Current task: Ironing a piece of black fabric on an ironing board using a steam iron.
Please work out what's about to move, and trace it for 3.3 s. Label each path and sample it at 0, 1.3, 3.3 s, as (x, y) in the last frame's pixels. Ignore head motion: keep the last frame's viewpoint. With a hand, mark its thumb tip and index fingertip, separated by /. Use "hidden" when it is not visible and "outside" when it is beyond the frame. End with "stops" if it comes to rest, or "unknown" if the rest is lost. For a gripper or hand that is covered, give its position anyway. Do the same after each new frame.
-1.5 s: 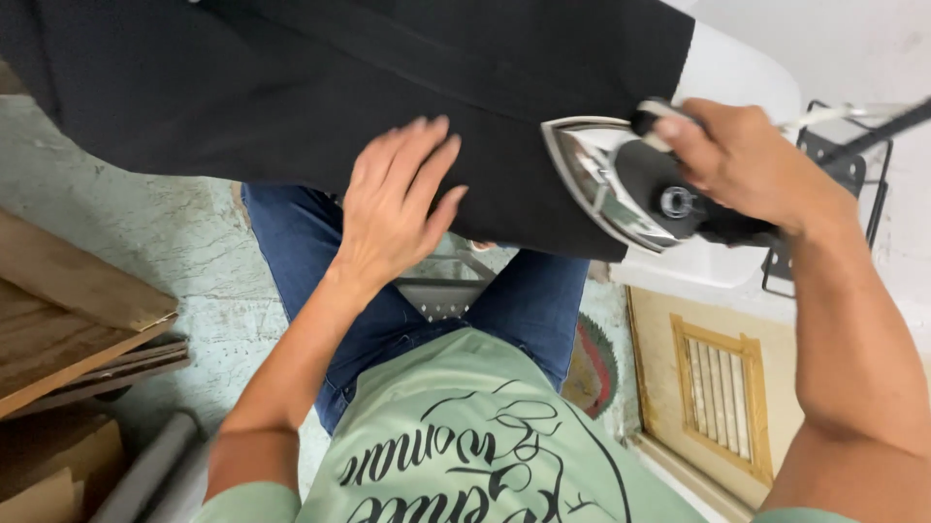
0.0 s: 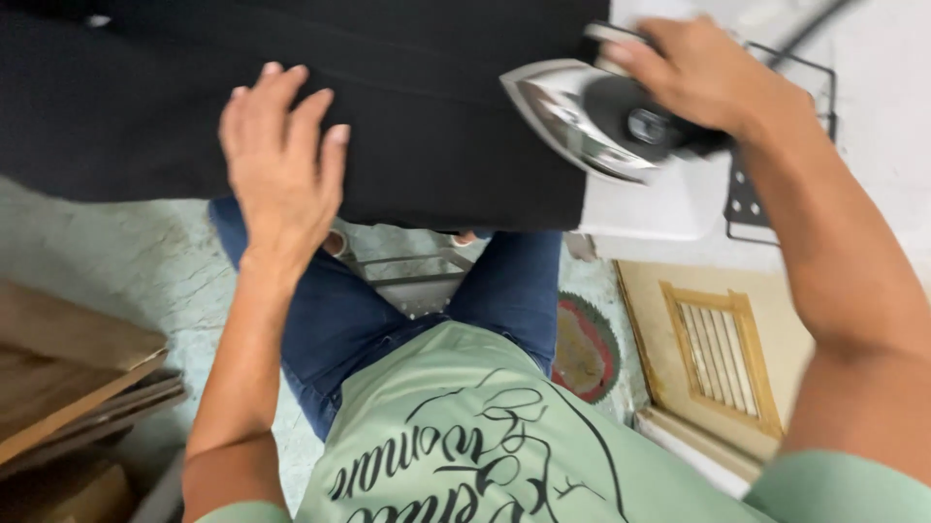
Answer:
black and silver steam iron: (611, 119) hidden (814, 142)
left hand: (336, 125)/(325, 99) (299, 239)/(302, 250) (279, 225)/(282, 231)

